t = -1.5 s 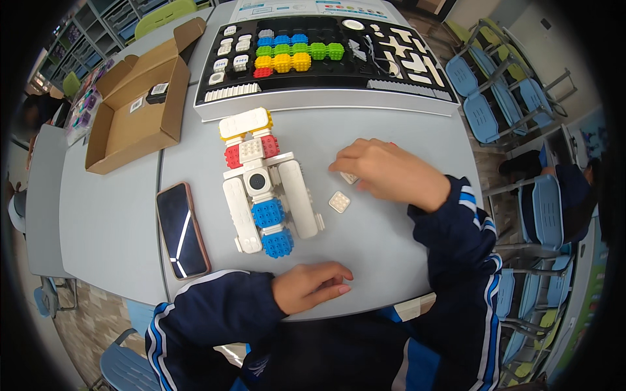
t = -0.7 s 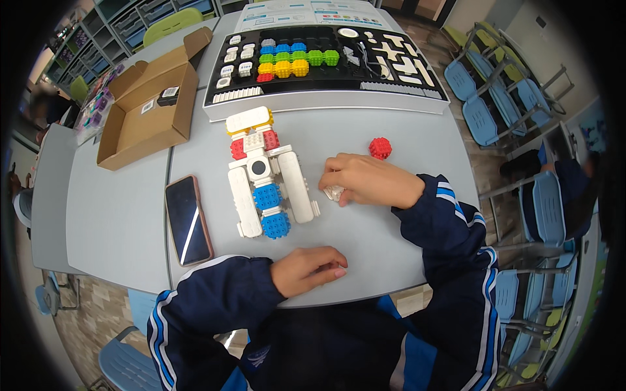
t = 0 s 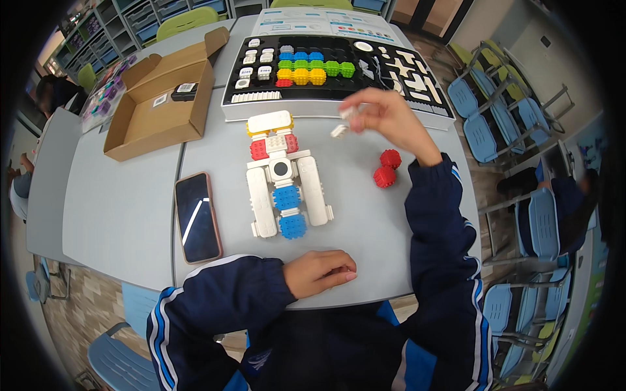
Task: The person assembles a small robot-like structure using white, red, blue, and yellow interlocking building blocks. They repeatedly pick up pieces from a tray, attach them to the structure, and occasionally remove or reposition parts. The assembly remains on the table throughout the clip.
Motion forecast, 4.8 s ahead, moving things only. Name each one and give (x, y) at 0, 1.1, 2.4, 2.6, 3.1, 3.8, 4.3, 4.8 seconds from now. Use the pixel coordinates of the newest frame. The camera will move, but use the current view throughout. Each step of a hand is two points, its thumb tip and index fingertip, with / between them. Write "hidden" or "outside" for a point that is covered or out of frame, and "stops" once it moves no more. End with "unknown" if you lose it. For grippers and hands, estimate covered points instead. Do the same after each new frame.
small white square connector: (347, 112) (281, 94) stops
small white square connector: (338, 130) (210, 130) (210, 130) (210, 130) (210, 130) (206, 119) (286, 76) (295, 94)
left hand: (351, 278)/(351, 272) (350, 280)/(351, 275) (351, 280)/(352, 275) (350, 279)/(352, 274) (287, 245)/(284, 233) (207, 126)/(204, 115) (280, 89)/(278, 62) (251, 116)/(247, 104)
right hand: (348, 124)/(340, 113) (286, 92)/(283, 90) (292, 94)/(284, 92) (292, 93)/(283, 92) (303, 84)/(300, 71) (323, 77)/(320, 68) (293, 70)/(286, 64) (295, 92)/(301, 88)

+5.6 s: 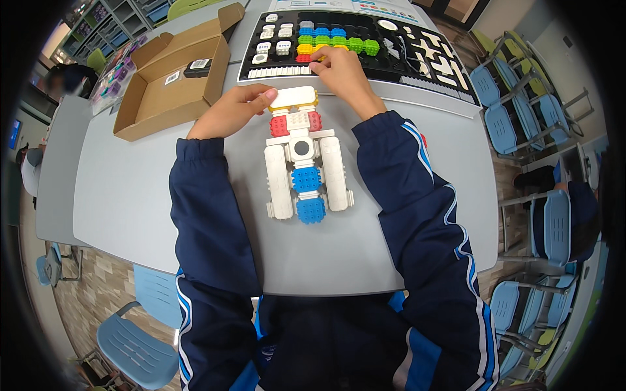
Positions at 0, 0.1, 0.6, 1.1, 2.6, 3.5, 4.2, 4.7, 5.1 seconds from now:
block robot body with blue blocks and white legs: (303, 157) (303, 157) (305, 158) (304, 160) (284, 160) (286, 157) (305, 161) (305, 163) (298, 169)
short white rounded plate: (291, 97) (291, 97) (288, 95) (285, 98) (285, 95) (290, 94) (310, 97) (313, 96) (334, 67)
pair of yellow studded blocks: (293, 108) (293, 108) (277, 108) hidden (275, 101) (280, 99) (299, 99) (303, 99) (326, 107)
white cross-shaped plate: (299, 136) (299, 136) (302, 136) (303, 138) (287, 139) (292, 136) (310, 140) (307, 138) (310, 146)
red block pair with white crosspiece: (296, 122) (296, 122) (298, 123) (298, 126) (289, 126) (295, 123) (313, 126) (314, 126) (316, 134)
left hand: (276, 94)/(275, 95) (277, 95)/(276, 94) (278, 116)/(284, 90) (276, 113)/(283, 91) (268, 111)/(282, 87) (286, 107)/(292, 84) (299, 111)/(310, 87) (304, 110)/(313, 86) (305, 117)/(323, 88)
right hand: (313, 65)/(315, 61) (316, 63)/(318, 58) (289, 109)/(288, 88) (288, 110)/(292, 87) (298, 109)/(300, 96) (295, 112)/(305, 98) (325, 116)/(319, 94) (327, 119)/(322, 92) (339, 83)/(333, 64)

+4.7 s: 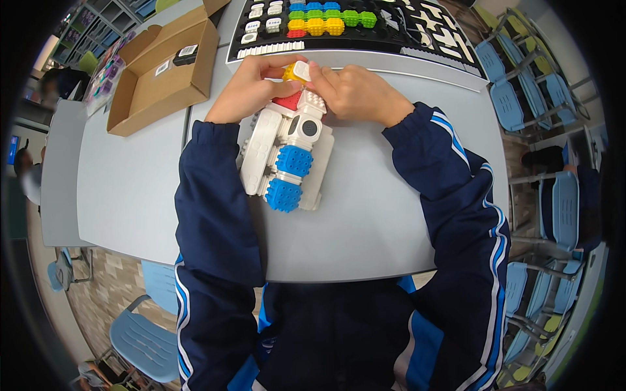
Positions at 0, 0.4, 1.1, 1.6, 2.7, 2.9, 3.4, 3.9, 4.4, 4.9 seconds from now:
block robot body with blue blocks and white legs: (297, 142) (285, 149) (278, 149) (286, 149) (306, 187) (302, 189) (324, 196) (324, 219) stops
short white rounded plate: (303, 70) (321, 37) (442, 46) (445, 48) (452, 53) stops
pair of yellow studded blocks: (292, 74) (318, 81) (321, 84) (331, 87) (386, 148) (384, 154) (402, 163) (412, 174) (454, 117) (448, 127)
small white square connector: hidden hidden hidden hidden (363, 146) (360, 150) (381, 157) (381, 171) (383, 173) (385, 173)
small white square connector: hidden (325, 100) (323, 103) (332, 106) (373, 170) (369, 175) (390, 182) (392, 204) stops
white cross-shaped plate: (298, 114) (298, 123) (295, 126) (305, 128) (340, 182) (334, 184) (358, 192) (358, 217) (360, 209) (360, 209)
red block pair with white crosspiece: (306, 102) (306, 110) (301, 112) (310, 113) (351, 168) (347, 171) (368, 180) (365, 199) (372, 196) (373, 197)
left hand: (295, 86)/(304, 61) (297, 93)/(314, 62) (299, 92)/(312, 66) (309, 94)/(323, 67) (363, 143)/(376, 125) (358, 143)/(358, 150) (383, 150)/(372, 164) (382, 169)/(373, 175) (382, 154)/(373, 176) (362, 190)/(374, 178)
right hand: (322, 94)/(314, 67) (330, 55)/(323, 36) (447, 50)/(449, 42) (446, 51)/(447, 44) (435, 125)/(417, 138) (411, 130)/(390, 131) (396, 134)/(387, 150) (408, 145)/(391, 166) (438, 109)/(448, 102) (443, 123)/(438, 121)

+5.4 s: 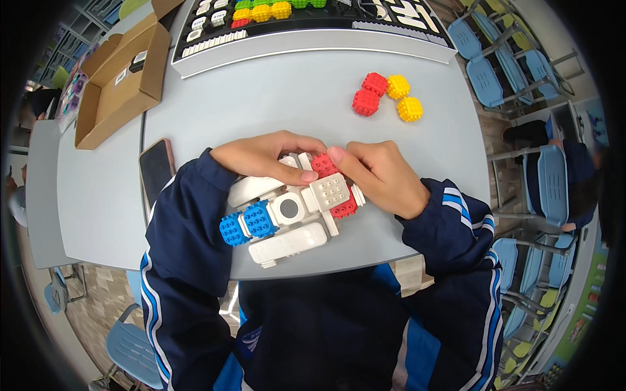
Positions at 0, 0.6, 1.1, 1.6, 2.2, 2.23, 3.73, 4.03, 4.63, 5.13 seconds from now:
block robot body with blue blocks and white legs: (281, 212) (276, 215) (271, 226) (269, 233) (259, 245) (260, 244) (269, 232) (272, 229) (312, 196) (327, 170)
small white square connector: (338, 159) (353, 161) (355, 202) (360, 221) (352, 229) (356, 225) (357, 156) (354, 154) (353, 109) (349, 61)
small white square connector: (358, 195) (355, 199) (351, 215) (347, 230) (344, 240) (347, 236) (359, 159) (357, 158) (356, 111) (353, 62)
white cross-shaped plate: (320, 202) (316, 205) (312, 218) (311, 228) (302, 243) (303, 243) (311, 228) (312, 225) (342, 182) (352, 149)
red block pair with white crosspiece: (333, 188) (330, 192) (326, 208) (328, 221) (320, 239) (320, 238) (329, 223) (329, 221) (353, 170) (355, 134)
left hand: (316, 182)/(332, 168) (308, 191)/(330, 168) (304, 205)/(331, 179) (297, 217)/(329, 184) (288, 232)/(326, 201) (289, 232)/(326, 202) (300, 219)/(334, 185) (300, 215)/(333, 186) (322, 168)/(342, 144) (326, 137)/(336, 116)
right hand: (335, 153)/(350, 173) (357, 131)/(350, 177) (328, 220)/(340, 206) (338, 247)/(371, 251) (352, 250)/(364, 257) (353, 249)/(362, 256) (360, 172)/(352, 147) (361, 169)/(347, 149) (368, 155)/(351, 140) (358, 72)/(338, 54)

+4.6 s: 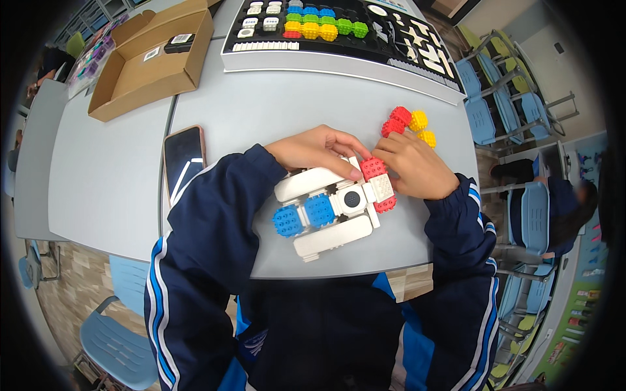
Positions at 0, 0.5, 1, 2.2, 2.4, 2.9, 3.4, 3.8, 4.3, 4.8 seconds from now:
block robot body with blue blocks and white legs: (339, 204) (353, 184) (356, 182) (354, 186) (353, 187) (349, 186) (346, 185) (348, 182) (339, 193) (336, 195)
small white square connector: (386, 135) (394, 96) (311, 43) (307, 47) (306, 47) hidden hidden hidden hidden hidden
small white square connector: (389, 137) (397, 97) (313, 44) (310, 48) (310, 48) hidden hidden hidden hidden hidden
white cross-shaped plate: (368, 195) (378, 168) (380, 164) (376, 168) (376, 169) (370, 166) (368, 165) (370, 163) (365, 181) (365, 181)
red block pair with white crosspiece: (379, 186) (383, 156) (383, 149) (382, 153) (381, 153) (378, 152) (376, 153) (375, 151) (374, 172) (370, 172)
left hand: (355, 180)/(370, 163) (361, 155)/(366, 138) (362, 151)/(366, 132) (360, 154)/(365, 135) (359, 154)/(364, 135) (356, 154)/(361, 134) (355, 151)/(361, 132) (356, 150)/(362, 132) (347, 175)/(362, 153) (345, 177)/(361, 156)
right hand: (387, 175)/(376, 161) (400, 106)/(387, 88) (309, 48)/(306, 37) (302, 62)/(300, 42) (298, 60)/(297, 28) (303, 66)/(304, 31) (309, 62)/(307, 28) (375, 141)/(371, 120) (370, 187)/(372, 159) (366, 190)/(371, 160)

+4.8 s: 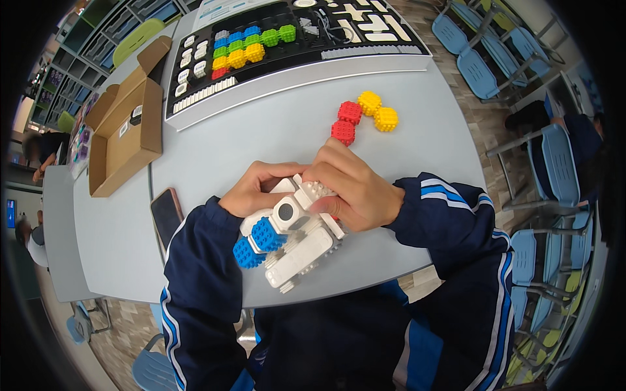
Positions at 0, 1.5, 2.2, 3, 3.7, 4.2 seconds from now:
block robot body with blue blocks and white legs: (284, 227) (309, 235) (298, 229) (301, 247) stops
white cross-shaped plate: (315, 203) (344, 169) (345, 154) (280, 141) (267, 136) (267, 136)
red block pair with white crosspiece: (319, 192) (348, 153) (348, 140) (290, 137) (279, 134) (279, 137)
left hand: (297, 203)/(315, 173) (318, 243)/(318, 140) (313, 237)/(306, 162) (317, 173)/(270, 115) (290, 155)/(263, 113) (290, 157)/(268, 114)
right hand: (307, 217)/(307, 184) (353, 142)/(330, 141) (373, 115)/(331, 127) (285, 118)/(279, 120) (265, 115)/(265, 118) (267, 113)/(265, 120)

